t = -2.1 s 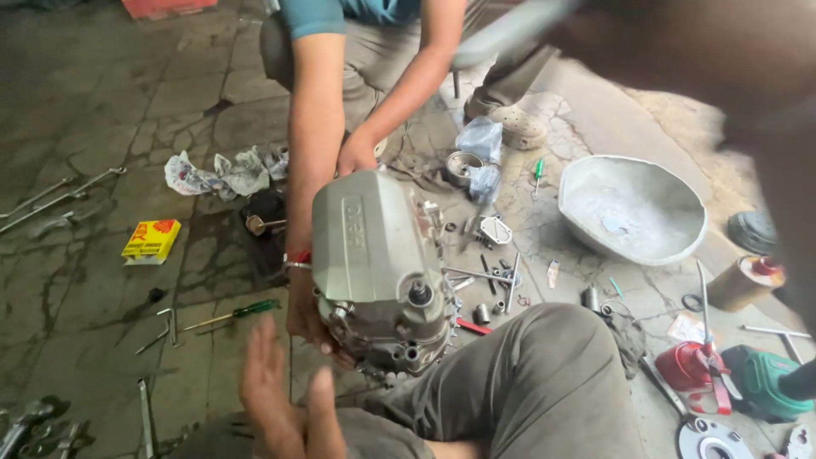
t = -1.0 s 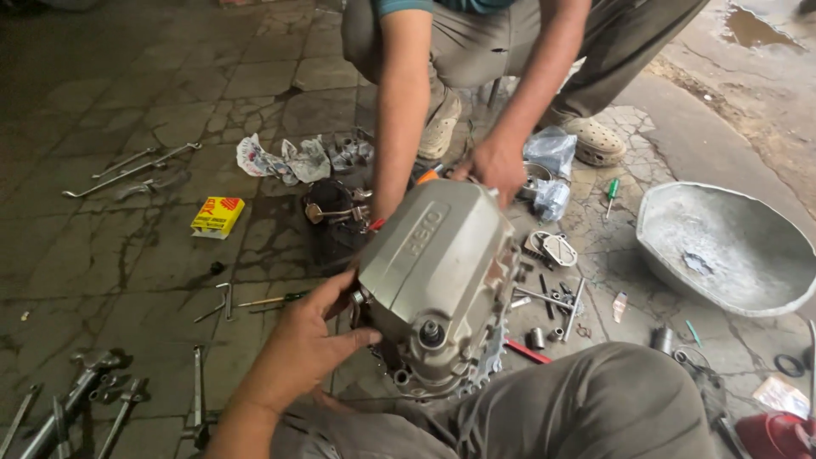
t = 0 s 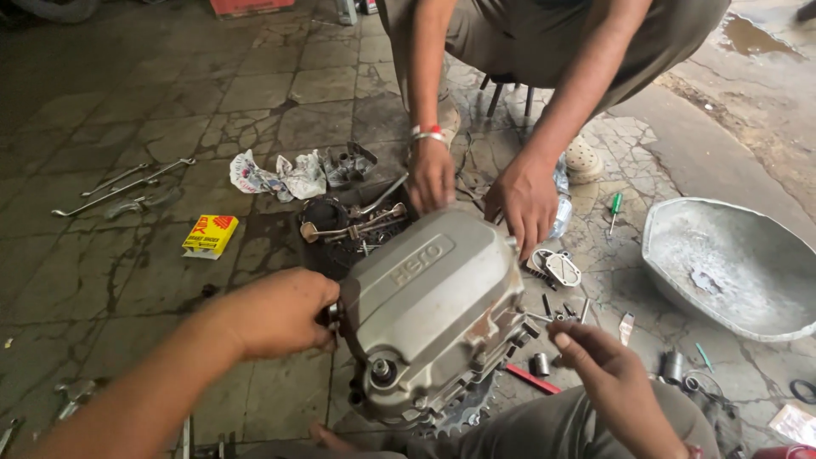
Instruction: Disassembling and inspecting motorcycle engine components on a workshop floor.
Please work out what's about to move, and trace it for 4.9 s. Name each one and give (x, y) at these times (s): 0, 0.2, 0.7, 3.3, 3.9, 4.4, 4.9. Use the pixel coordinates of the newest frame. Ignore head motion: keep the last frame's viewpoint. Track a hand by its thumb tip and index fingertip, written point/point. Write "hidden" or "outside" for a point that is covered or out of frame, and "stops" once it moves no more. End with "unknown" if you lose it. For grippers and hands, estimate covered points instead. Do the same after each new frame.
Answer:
grey motorcycle engine crankcase: (436, 312) (438, 313) (444, 308) (420, 352) (455, 335) (479, 322) (417, 323)
left hand: (330, 353)/(342, 333) (325, 331)/(326, 308) (334, 331)/(337, 302) unknown
right hand: (563, 342)/(554, 327) (563, 358)/(554, 349) (553, 363)/(546, 350) (573, 192)/(504, 182) unknown

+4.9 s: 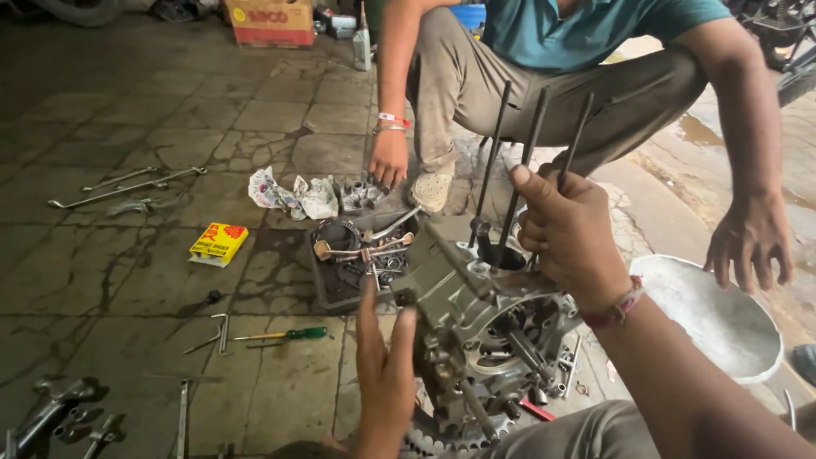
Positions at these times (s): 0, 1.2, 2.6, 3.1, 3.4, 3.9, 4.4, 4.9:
grey motorcycle engine crankcase: (485, 325) (513, 332) (454, 309) (441, 314) (418, 307) (444, 306) (443, 326) (469, 318)
left hand: (398, 311)/(374, 283) (533, 228)/(500, 223) (351, 241)/(382, 256) (356, 254)/(381, 256) (309, 274)/(342, 270) (346, 264)/(394, 264) (367, 264)/(399, 268) (367, 276)/(397, 277)
right hand: (528, 168)/(547, 193) (557, 176)/(523, 193) (578, 253)/(565, 263) (577, 261)/(564, 271) (528, 257)/(512, 273) (498, 312)/(499, 312) (482, 334)/(481, 328) (551, 350)/(523, 364)

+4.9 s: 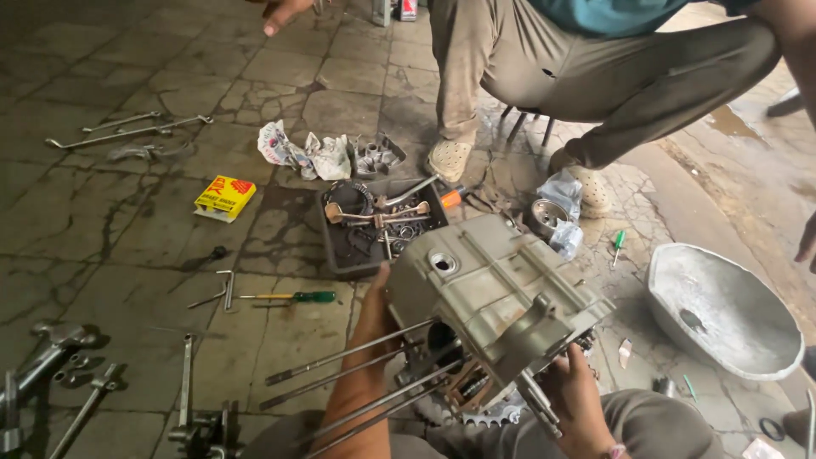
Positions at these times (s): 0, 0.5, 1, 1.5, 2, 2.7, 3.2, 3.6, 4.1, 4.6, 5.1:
grey motorcycle engine crankcase: (491, 312) (479, 316) (474, 279) (465, 278) (475, 282) (480, 272) stops
red utility knife: (543, 397) (543, 397) (543, 397) (543, 397) (543, 397) (543, 397) (543, 397) (506, 380) (523, 375) (569, 415) (460, 394)
left hand: (385, 264)/(415, 265) (381, 266)/(405, 267) (371, 265)/(404, 259) (373, 265)/(394, 265) (420, 364)/(423, 360) (443, 339)/(436, 333) (440, 335)/(435, 333) (432, 339)/(431, 347) (439, 337)/(437, 333) (440, 339)/(438, 336) (445, 340)/(440, 349)
right hand: (574, 350)/(541, 362) (555, 354)/(543, 348) (540, 306)/(529, 312) (550, 289)/(520, 296) (546, 386)/(529, 388) (511, 428)/(508, 414) (553, 382)/(552, 372) (516, 387)/(517, 384) (528, 391)/(534, 382) (563, 395)/(564, 392) (450, 409)/(441, 398)

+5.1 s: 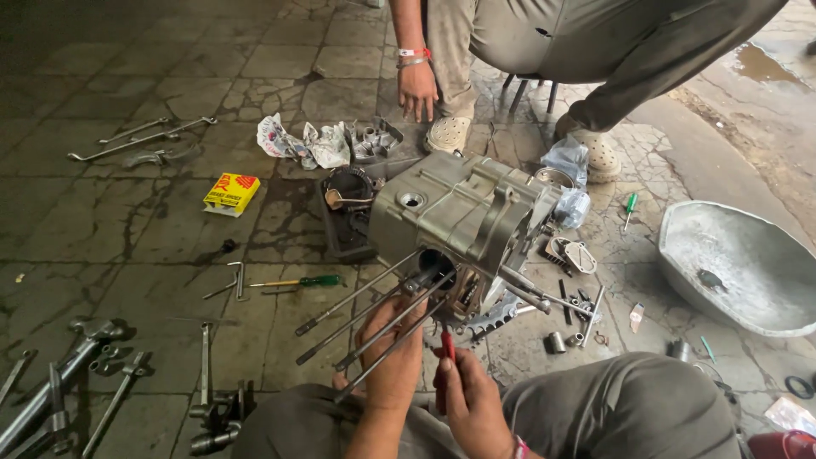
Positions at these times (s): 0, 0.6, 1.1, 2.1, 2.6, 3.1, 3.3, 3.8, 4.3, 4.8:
red utility knife: (447, 351) (439, 324) stops
right hand: (441, 367)/(434, 358) (435, 340)/(437, 348) (431, 338)/(429, 351) (434, 346)/(429, 352) (435, 347)/(432, 356) (441, 348)/(441, 351) (439, 341)/(446, 347) stops

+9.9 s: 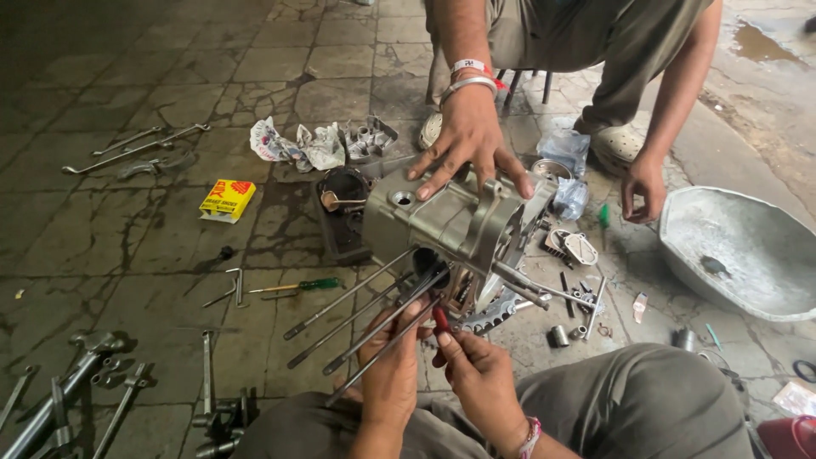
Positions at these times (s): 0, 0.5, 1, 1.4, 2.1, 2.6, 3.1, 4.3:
red utility knife: (441, 321) (475, 382) (484, 391) (486, 386) (549, 359) (527, 235) (442, 229) (434, 241)
left hand: (416, 309)/(423, 302) (425, 310)/(427, 304) (430, 299)/(427, 292) (436, 299)/(426, 289) (448, 369)/(435, 360) (451, 324)/(427, 297) (447, 293)/(429, 269) (451, 279)/(445, 250)
right hand: (444, 338)/(436, 354) (482, 398)/(479, 393) (490, 406)/(486, 405) (492, 403)/(486, 402) (565, 385)/(556, 378) (557, 273)/(540, 234) (457, 211)/(447, 217) (453, 246)/(451, 217)

